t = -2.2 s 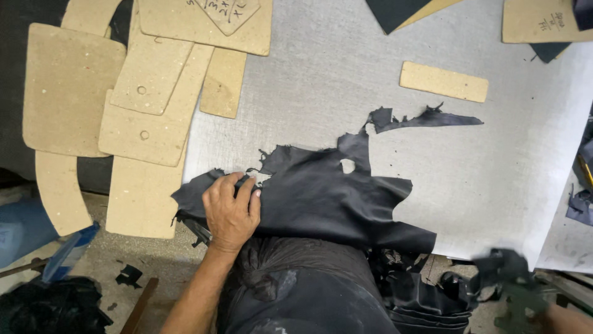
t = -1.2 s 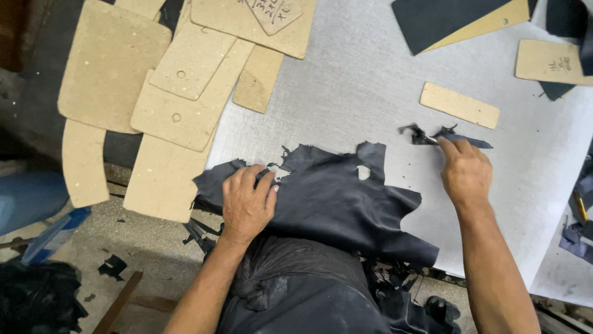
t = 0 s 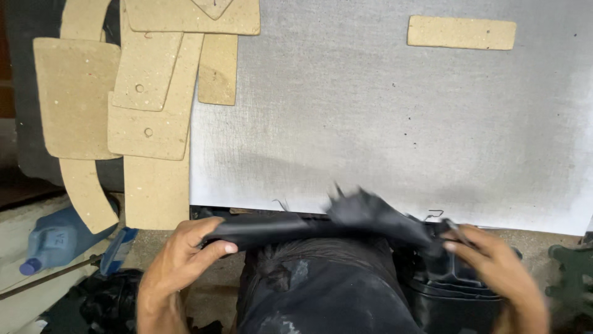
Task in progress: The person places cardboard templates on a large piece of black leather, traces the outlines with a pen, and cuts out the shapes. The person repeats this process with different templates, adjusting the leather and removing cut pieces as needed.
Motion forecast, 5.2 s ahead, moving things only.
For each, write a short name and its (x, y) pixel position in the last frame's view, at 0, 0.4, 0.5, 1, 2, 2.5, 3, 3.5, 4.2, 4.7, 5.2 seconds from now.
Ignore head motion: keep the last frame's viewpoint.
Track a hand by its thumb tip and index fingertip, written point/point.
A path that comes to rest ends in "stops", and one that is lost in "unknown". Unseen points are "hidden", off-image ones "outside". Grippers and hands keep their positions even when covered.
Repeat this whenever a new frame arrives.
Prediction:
large black leather hide: (324, 225) (405, 125) (409, 111) (407, 110) (417, 128) (409, 124) (394, 137) (363, 122) (342, 131) stops
metal cutting knife: (455, 230) (574, 114) outside outside outside stops
curved pointed cardboard template: (190, 17) (190, 17) (190, 17) (190, 17) (190, 17) (190, 17) (190, 17) (190, 17) outside (397, 75) (442, 138)
small cardboard template with size markings: (213, 6) (213, 6) (213, 6) (213, 6) (213, 6) (213, 6) (213, 6) (213, 6) outside outside (274, 7)
left hand: (237, 242)/(238, 239) (342, 74)/(335, 73) (334, 48)/(324, 43) (271, 153)/(250, 158) (456, 145)/(443, 100) (490, 175)/(501, 132) (330, 158)/(300, 116) (323, 121)/(312, 91) outside outside (399, 163)/(397, 136)
right hand: (453, 246)/(449, 244) outside (585, 98)/outside (530, 117)/(538, 124) (527, 183)/(530, 177) (487, 182)/(492, 181) (378, 183)/(385, 149) (352, 162)/(359, 146) (384, 205)/(389, 200) (421, 215)/(424, 211) (490, 195)/(506, 182)

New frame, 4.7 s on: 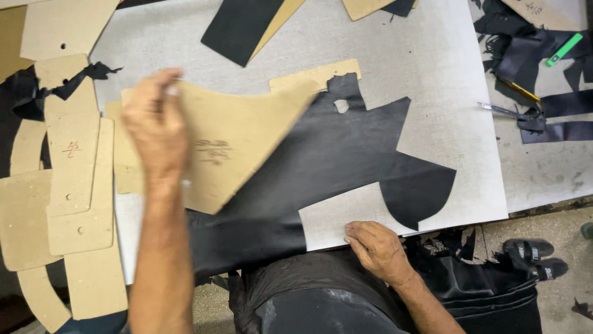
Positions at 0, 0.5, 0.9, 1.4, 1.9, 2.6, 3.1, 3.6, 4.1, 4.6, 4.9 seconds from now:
metal cutting knife: (500, 110) (500, 110) (500, 110) (500, 110) (483, 108) (451, 113) (447, 111) (417, 122) (415, 116) (331, 125) (267, 130)
curved pointed cardboard template: (236, 137) (337, 165) (329, 162) (330, 160) (334, 156) (343, 161) (342, 163) (342, 162) (343, 163) (345, 157) (349, 164)
small cardboard template with size markings: (131, 97) (159, 110) stops
left hand: (168, 87)/(178, 71) (314, 196)/(303, 174) (288, 190)/(277, 167) (296, 191)/(277, 169) (323, 190)/(306, 161) (348, 187)/(333, 155) (348, 190)/(334, 160) (350, 189)/(335, 158) (351, 189)/(337, 159) (354, 186)/(337, 150) (354, 184)/(337, 154)
right hand: (349, 239)/(350, 234) (412, 201)/(419, 185) (396, 203)/(407, 183) (396, 199)/(408, 181) (493, 119)/(488, 106) (451, 129)/(453, 120) (453, 132)/(456, 112) (430, 138)/(427, 125) (429, 132)/(425, 119) (359, 136)/(348, 126) (303, 137)/(286, 128)

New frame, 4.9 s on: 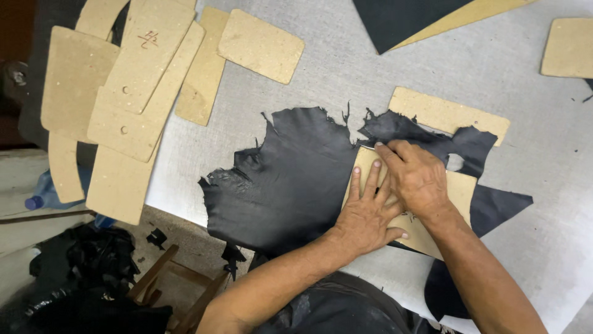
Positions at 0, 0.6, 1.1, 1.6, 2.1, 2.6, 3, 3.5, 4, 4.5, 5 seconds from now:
metal cutting knife: (369, 147) (495, 186) (468, 184) (478, 262) (485, 274) (482, 296) (364, 207) (360, 217) (356, 228) (375, 231) (501, 297)
curved pointed cardboard template: (417, 215) (401, 205) (396, 200) (384, 193) (376, 183) (384, 187) (418, 202) (436, 211) (432, 206) (404, 193) (388, 187)
left hand: (408, 236)/(410, 195) (402, 237)/(411, 189) (407, 238)/(429, 182) (403, 235)/(420, 181) (443, 280)/(470, 264) (450, 283)/(470, 270) (420, 173)/(404, 161) (424, 175)/(426, 172) (379, 183)/(432, 176) (369, 179)/(410, 178) (375, 216)/(409, 170)
right hand: (391, 163)/(381, 144) (523, 204)/(506, 184) (466, 200)/(471, 183) (492, 290)/(483, 268) (474, 284)/(484, 272) (475, 309)/(486, 297) (360, 219)/(367, 208) (359, 183)/(365, 183) (368, 245)/(362, 231) (395, 249)/(384, 229) (503, 299)/(510, 287)

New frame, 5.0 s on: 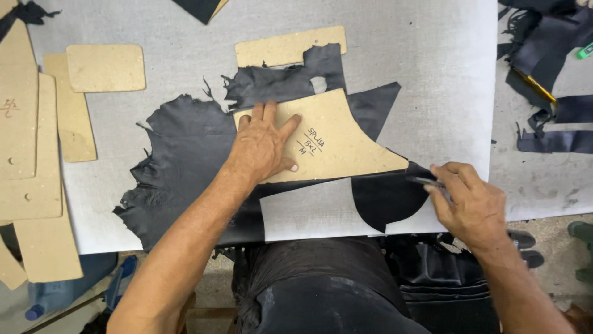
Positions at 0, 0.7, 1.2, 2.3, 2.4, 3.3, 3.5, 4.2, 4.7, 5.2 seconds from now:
large black leather hide: (181, 158) (181, 158) (181, 158) (181, 158) (181, 158) (181, 158) (181, 158) (181, 158) (230, 168) (207, 206)
metal cutting knife: (430, 184) (474, 162) (496, 166) outside outside (515, 198) (444, 119) (413, 121) (293, 96) (223, 125)
curved pointed cardboard template: (312, 141) (318, 161) (327, 180) (336, 194) (337, 195) outside stops
rounded black leather offcut: (387, 198) (428, 166) (430, 171) outside hidden hidden hidden hidden hidden hidden
curved black leather panel: hidden (301, 118) (289, 151) (343, 181) (349, 195) (469, 40) stops
ragged leather scrap with hole: (283, 82) (283, 82) (283, 82) (283, 82) (283, 82) (278, 76) (340, 104) hidden hidden hidden
left hand: (294, 168)/(299, 113) (289, 150)/(288, 104) (302, 174)/(292, 145) (309, 177)/(300, 167) (310, 196)/(304, 174) (293, 76)/(291, 69) (373, 144)/(374, 139) (164, 245)/(157, 246) (231, 230)/(222, 231) (182, 265)/(189, 256)
right hand: (436, 185)/(437, 172) (465, 164)/(475, 173) (479, 166)/(487, 159) outside outside (499, 190)/(502, 189) (432, 120)/(440, 112) (384, 124)/(399, 116) (290, 115)/(298, 90) (225, 142)/(234, 132)

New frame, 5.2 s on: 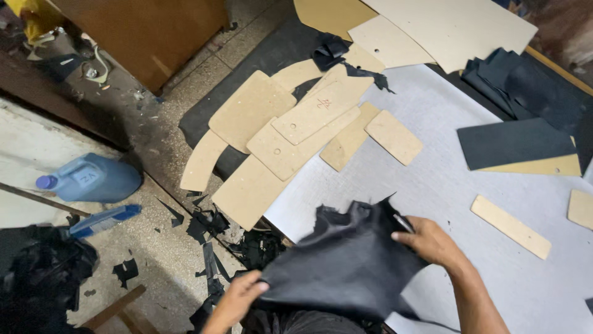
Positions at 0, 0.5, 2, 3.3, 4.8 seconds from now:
large black leather hide: (347, 264) (424, 262) (475, 297) (417, 256) (409, 258)
metal cutting knife: (404, 224) outside hidden outside outside
left hand: (270, 284)/(273, 280) (363, 173)/(354, 159) (319, 177)/(305, 151) outside/(469, 292) (398, 281)/(402, 233)
right hand: (398, 235)/(402, 233) (538, 332)/(533, 321) outside outside outside

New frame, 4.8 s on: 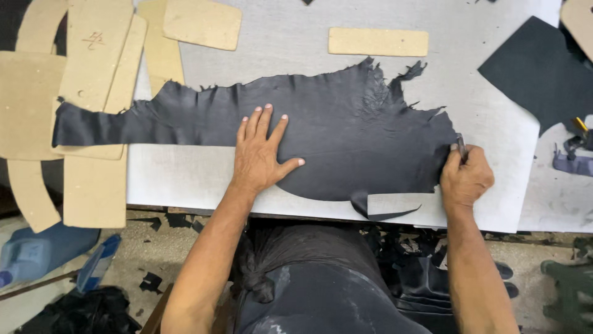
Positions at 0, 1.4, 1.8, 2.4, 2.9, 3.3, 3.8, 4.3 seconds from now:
large black leather hide: (310, 135) (322, 152) (319, 144) (303, 112) stops
metal cutting knife: (461, 148) (456, 170) (458, 159) (450, 177) (409, 201) (413, 202) (481, 210) (316, 130)
yellow rectangular template with hole: hidden outside (350, 52) (344, 163) (351, 163) (349, 162) (347, 162) (347, 157)
left hand: (305, 163)/(285, 117) (328, 5)/outside unknown
right hand: (458, 148)/(460, 154) (454, 166)/(453, 175) (454, 155)/(457, 162) (438, 172)/(442, 168) (407, 196)/(410, 189) (410, 194)/(415, 188) (457, 203)/(470, 191) (337, 138)/(325, 127)

